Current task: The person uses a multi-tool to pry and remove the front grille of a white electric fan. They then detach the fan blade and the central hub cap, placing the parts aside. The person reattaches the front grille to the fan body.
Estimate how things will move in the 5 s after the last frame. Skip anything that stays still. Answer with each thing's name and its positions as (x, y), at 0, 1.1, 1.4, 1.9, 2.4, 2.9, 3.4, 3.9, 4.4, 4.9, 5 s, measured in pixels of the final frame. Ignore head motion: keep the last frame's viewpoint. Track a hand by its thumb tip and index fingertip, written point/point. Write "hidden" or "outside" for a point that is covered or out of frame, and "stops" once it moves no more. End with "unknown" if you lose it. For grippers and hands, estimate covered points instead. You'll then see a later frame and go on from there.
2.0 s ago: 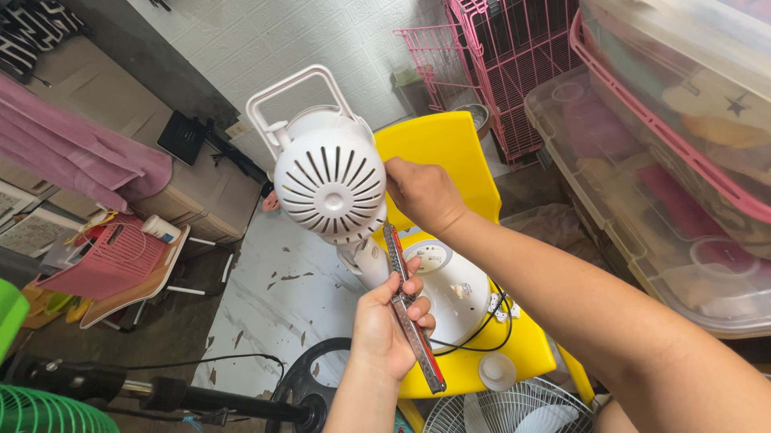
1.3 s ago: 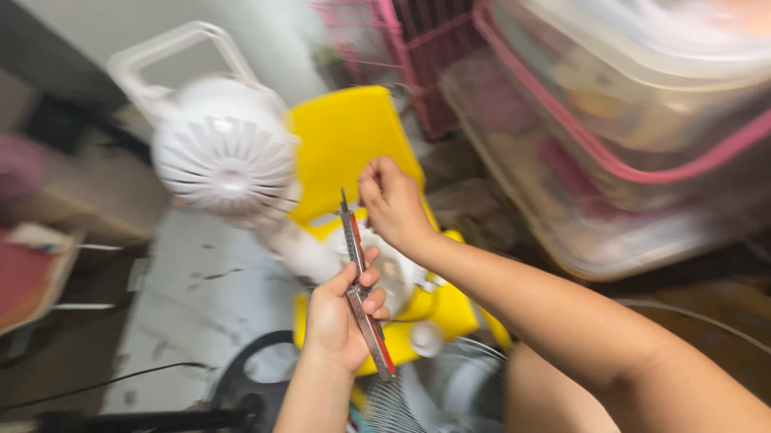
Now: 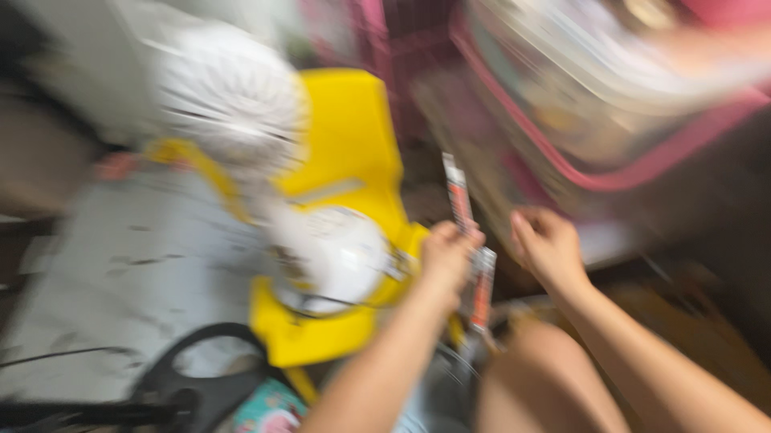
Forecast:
white electric fan body: (259, 202) (252, 211) (274, 218) stops
red and steel multi-tool: (467, 241) (302, 111) (372, 283) (350, 317) (366, 304) (500, 166) (486, 151) (502, 175) stops
left hand: (481, 228)/(476, 220) (300, 226)/(247, 190) (374, 296)/(367, 254) (358, 277)/(372, 284) (379, 251)/(386, 262) (453, 207)/(432, 191) (371, 244)/(374, 233) (380, 278)/(380, 252) (445, 365)/(461, 359) (398, 274)/(416, 264) (399, 273)/(419, 261)
right hand: (513, 214)/(508, 214) (228, 107)/(238, 50) (374, 279)/(384, 252) (415, 281)/(413, 257) (404, 271)/(403, 241) (510, 181)/(516, 166) (503, 173)/(515, 165) (408, 274)/(409, 247) (381, 279)/(395, 246) (397, 283)/(397, 267) (398, 293)/(399, 274)

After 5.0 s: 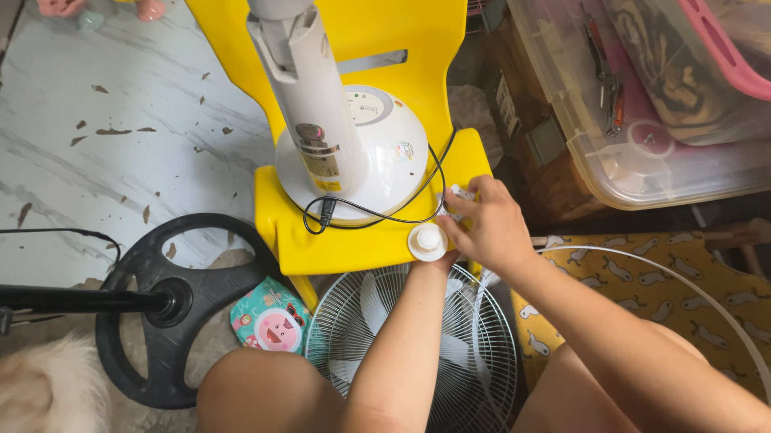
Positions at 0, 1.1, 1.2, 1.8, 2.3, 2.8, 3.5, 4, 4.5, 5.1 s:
white star-shaped lock nut: (458, 202) (461, 264) (465, 269) (517, 259) (555, 243) (540, 276) (520, 289) (528, 292) (542, 249) (539, 221)
white round hub cap: (426, 241) (421, 278) (423, 280) (346, 315) stops
small metal screws: hidden hidden hidden (456, 285) (480, 284) (477, 266) (482, 281) (486, 289) (473, 266) (445, 265)
left hand: (432, 196)/(457, 185) (441, 223)/(467, 216) (442, 226)/(471, 220) (457, 251)/(488, 248) (477, 240)/(521, 235) (462, 217)/(517, 209) (457, 230)/(516, 224) (471, 237)/(527, 237) (430, 207)/(511, 201) (397, 210)/(475, 197)
right hand: (444, 220)/(448, 197) (449, 276)/(469, 247) (455, 282)/(474, 251) (539, 244)/(506, 250) (581, 220)/(545, 214) (514, 286)/(512, 269) (510, 296)/(513, 283) (509, 290)/(505, 277) (531, 272)/(520, 216) (576, 213)/(525, 204)

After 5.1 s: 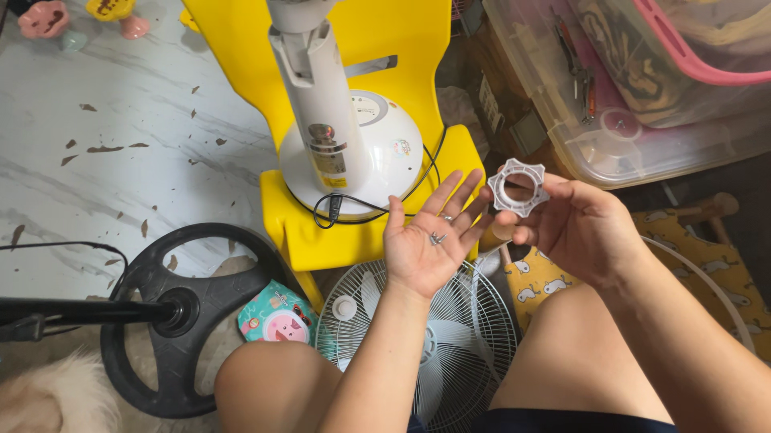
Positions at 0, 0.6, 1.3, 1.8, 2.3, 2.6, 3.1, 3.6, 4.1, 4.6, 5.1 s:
white star-shaped lock nut: (519, 188) (509, 169) (393, 217) (394, 269) (388, 273) (395, 274) (407, 276) (422, 278) (463, 215) (541, 164) outside
small metal screws: (436, 239) hidden hidden hidden hidden hidden hidden hidden (472, 245) hidden hidden
left hand: (387, 191)/(460, 172) (383, 161)/(401, 187) (389, 191)/(404, 206) (399, 248)/(413, 262) (382, 257)/(392, 267) (380, 239)/(385, 241) (383, 252)/(386, 258) (414, 257)/(434, 264) (453, 189)/(475, 199) (527, 124)/(573, 137) outside
right hand: (552, 179)/(506, 175) (530, 176)/(510, 166) (441, 211)/(437, 180) (491, 222)/(477, 215) (446, 278)/(443, 251) (448, 268)/(442, 262) (401, 221)/(402, 208) (402, 241)/(402, 226) (536, 219)/(530, 208) (538, 217)/(539, 199) (728, 18)/outside

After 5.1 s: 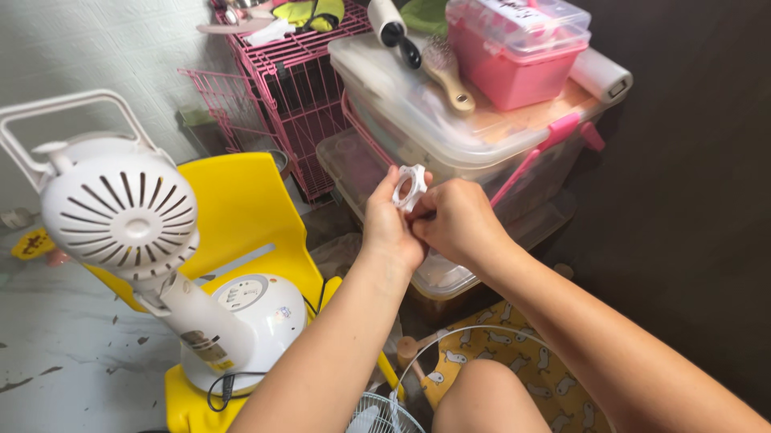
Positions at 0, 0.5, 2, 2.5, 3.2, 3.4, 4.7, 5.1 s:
white electric fan body: (171, 301) (171, 301) (171, 301) (171, 301) (180, 280) (195, 275) (168, 289) (180, 284)
white star-shaped lock nut: (408, 188) (457, 89) hidden hidden hidden hidden hidden hidden
left hand: (393, 171)/(414, 175) (444, 71)/(469, 87) (336, 230)/(332, 222) (176, 314)/(162, 309) (235, 276)/(230, 264) (250, 269)/(234, 257) (185, 257)/(153, 262) (200, 235)/(165, 243)
right hand: (419, 228)/(412, 211) (468, 115)/(468, 112) (471, 114)/(476, 107) (354, 131)/(347, 119) (142, 227)/(148, 157) (166, 200)/(157, 141) (240, 206)/(215, 155) (226, 241)/(195, 186)

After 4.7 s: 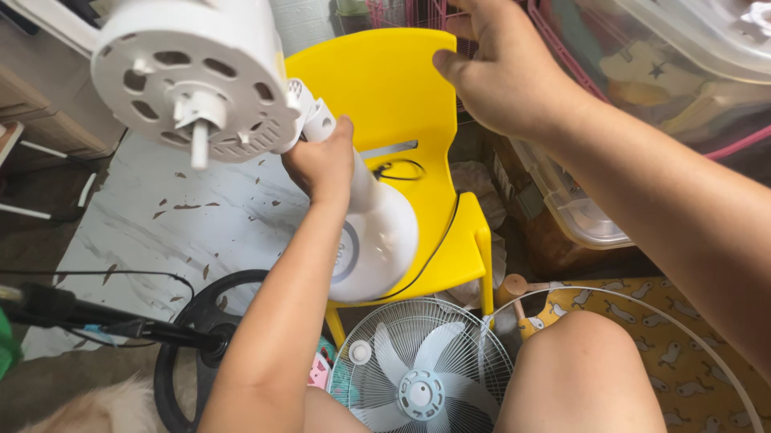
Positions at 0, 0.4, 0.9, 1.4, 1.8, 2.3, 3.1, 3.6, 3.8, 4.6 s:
white electric fan body: (323, 150) (335, 148) (370, 121) (381, 123) (383, 125) (386, 124) (363, 126) (365, 134) (368, 133) (375, 131)
left hand: (345, 123)/(316, 121) (364, 103)/(330, 105) (404, 79)/(372, 82) (409, 102)/(385, 90) (410, 105)/(386, 107) (411, 106)/(381, 105) outside outside outside outside
right hand: (442, 59)/outside (415, 98)/(403, 27) (402, 105)/(396, 39) (409, 109)/(407, 49) (392, 73)/outside outside (322, 54)/outside (339, 16)/outside (376, 50)/(391, 41) (382, 65)/(395, 86)

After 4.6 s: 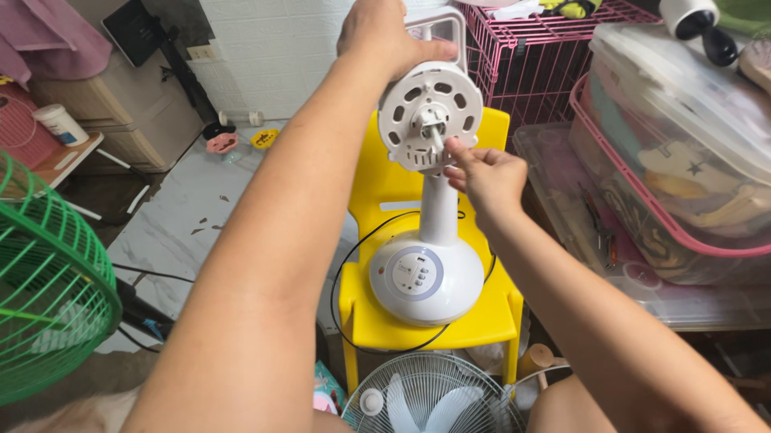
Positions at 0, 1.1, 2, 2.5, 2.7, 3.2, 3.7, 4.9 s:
white electric fan body: (438, 190) (441, 188) (432, 178) (421, 183) (424, 179) (417, 178) (423, 174) (434, 170)
left hand: (449, 54)/(402, 13) (395, 133)/(383, 133) (421, 146)/(415, 166) (411, 160)/(403, 141) (433, 169)/(387, 70) (440, 152)/(399, 72) (436, 158)/(416, 54) (453, 33)/(427, 5)
right hand: (455, 141)/(459, 159) (453, 140)/(458, 161) (446, 80)/(466, 31) (410, 135)/(439, 40) (415, 134)/(442, 31) (421, 133)/(444, 34) (414, 127)/(467, 39) (417, 124)/(467, 46)

